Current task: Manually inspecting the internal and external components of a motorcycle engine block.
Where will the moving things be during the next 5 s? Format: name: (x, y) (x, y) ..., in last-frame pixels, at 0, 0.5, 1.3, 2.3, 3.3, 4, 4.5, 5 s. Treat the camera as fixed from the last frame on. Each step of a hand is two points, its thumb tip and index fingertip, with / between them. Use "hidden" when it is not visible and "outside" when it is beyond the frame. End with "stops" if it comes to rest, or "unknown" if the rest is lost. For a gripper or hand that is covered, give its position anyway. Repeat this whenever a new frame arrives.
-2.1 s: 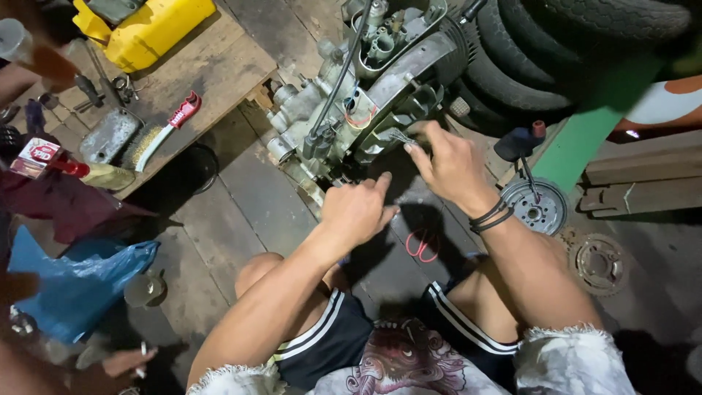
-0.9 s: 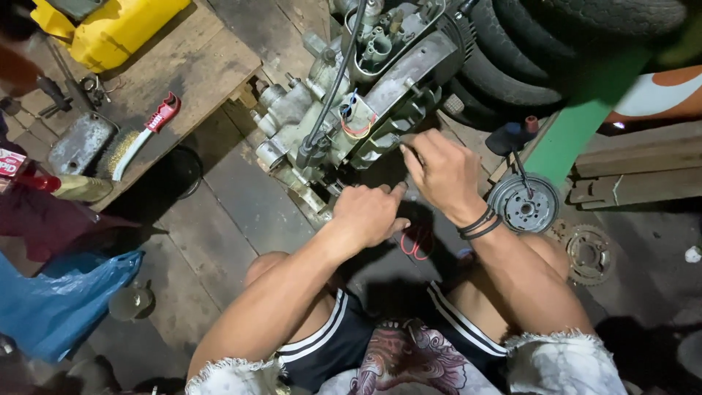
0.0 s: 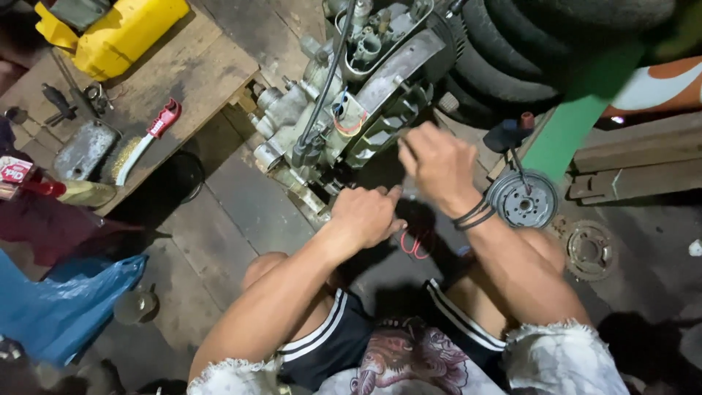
small grey strip of sandpaper: (403, 134) (399, 132) (391, 142) (393, 141) (403, 131) (392, 131) (388, 134) (387, 136)

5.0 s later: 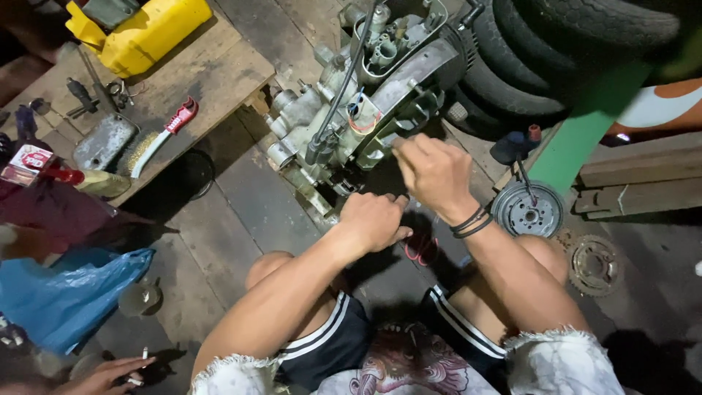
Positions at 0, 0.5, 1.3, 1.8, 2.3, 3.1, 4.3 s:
left hand: (402, 232)/(397, 200) (407, 235)/(399, 205) (408, 233)/(402, 204) (408, 237)/(402, 207) stops

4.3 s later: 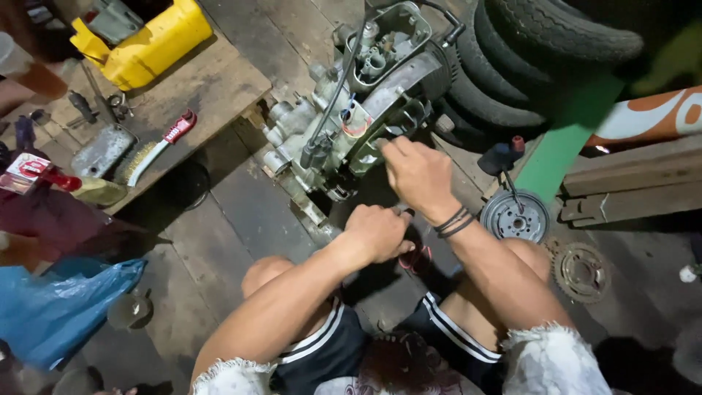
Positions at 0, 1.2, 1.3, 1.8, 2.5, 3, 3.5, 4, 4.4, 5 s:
small grey strip of sandpaper: (380, 144) (406, 136) (416, 140) (379, 143) (394, 139) (380, 142) (409, 147) (389, 145) (401, 149) (399, 140)
right hand: (389, 154)/(390, 157) (415, 151)/(416, 152) (427, 153)/(430, 152) (389, 150)/(388, 152) (405, 144)/(405, 152) (392, 147)/(391, 149) (412, 160)/(423, 158) (392, 155)/(394, 148) (403, 157)/(406, 149) (397, 151)/(399, 146)

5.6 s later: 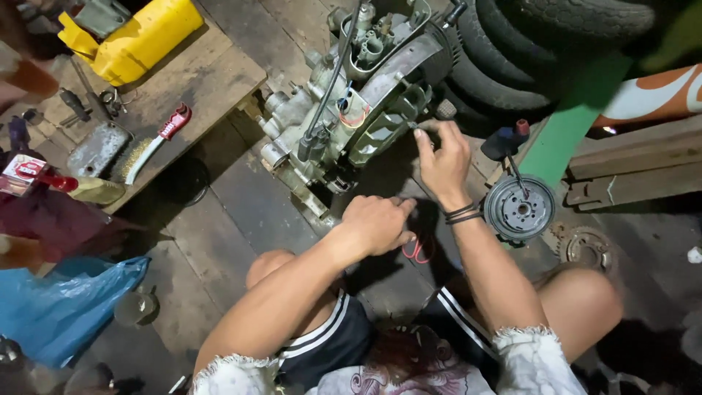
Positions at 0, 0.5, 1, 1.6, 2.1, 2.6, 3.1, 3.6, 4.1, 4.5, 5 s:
small grey strip of sandpaper: (418, 126) (412, 135) (403, 138) (409, 136) (401, 139) (440, 129) (432, 99) (474, 99) (441, 106) (446, 89) (415, 100)
finned engine flywheel: (389, 124) (389, 124) (389, 124) (389, 124) (389, 124) (389, 124) (389, 124) (383, 128) (392, 121) (398, 110) (393, 108)
left hand: (408, 235)/(406, 204) (408, 238)/(406, 206) (409, 238)/(407, 208) (405, 238)/(403, 208) (404, 239)/(405, 207) (403, 239)/(401, 210) (402, 192)/(390, 181) (360, 151)/(370, 167) (399, 147)/(395, 126) (395, 170)/(388, 133) (392, 169)/(382, 144)
right hand: (418, 132)/(421, 129) (406, 140)/(412, 137) (403, 137)/(409, 135) (404, 140)/(409, 136) (401, 138)/(406, 135) (443, 139)/(443, 132) (439, 118)/(442, 100) (481, 106)/(482, 93) (454, 110)/(457, 101) (449, 107)/(454, 89) (424, 100)/(433, 97)

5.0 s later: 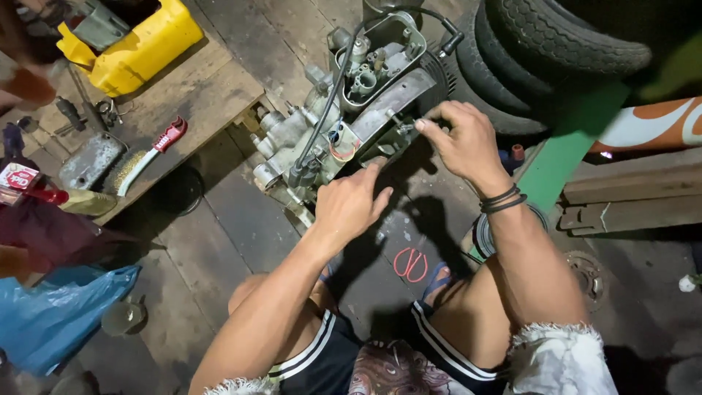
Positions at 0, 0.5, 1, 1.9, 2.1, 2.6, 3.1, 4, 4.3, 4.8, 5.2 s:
small grey strip of sandpaper: (410, 127) (416, 122) (407, 122) (411, 124) (414, 120) (416, 127) (408, 126) (431, 122) (418, 126) (406, 123) (404, 121)
right hand: (419, 128)/(427, 125) (422, 121)/(431, 122) (417, 126)/(427, 128) (424, 126)/(432, 128) (427, 123)/(433, 124) (424, 125)/(433, 129) (418, 127)/(430, 130) (444, 120)/(448, 122) (431, 133)/(430, 123) (413, 128)/(410, 120) (409, 128)/(411, 121)

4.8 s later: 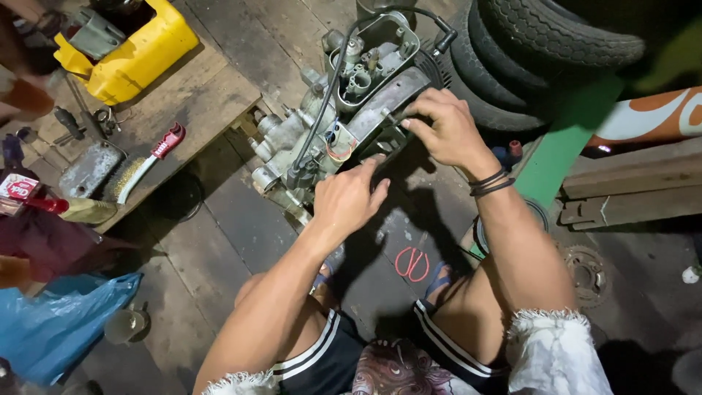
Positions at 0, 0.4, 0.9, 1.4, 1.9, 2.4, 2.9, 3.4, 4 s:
small grey strip of sandpaper: (400, 120) (398, 117) (397, 122) (395, 119) (397, 117) (412, 132) (408, 128) (403, 121) (398, 117)
right hand: (408, 124)/(404, 116) (404, 124)/(405, 118) (402, 123)/(407, 124) (401, 121)/(403, 121) (400, 114)/(404, 118) (420, 127)/(422, 130) (420, 130)/(420, 128) (419, 127)/(416, 121) (418, 130)/(419, 130)

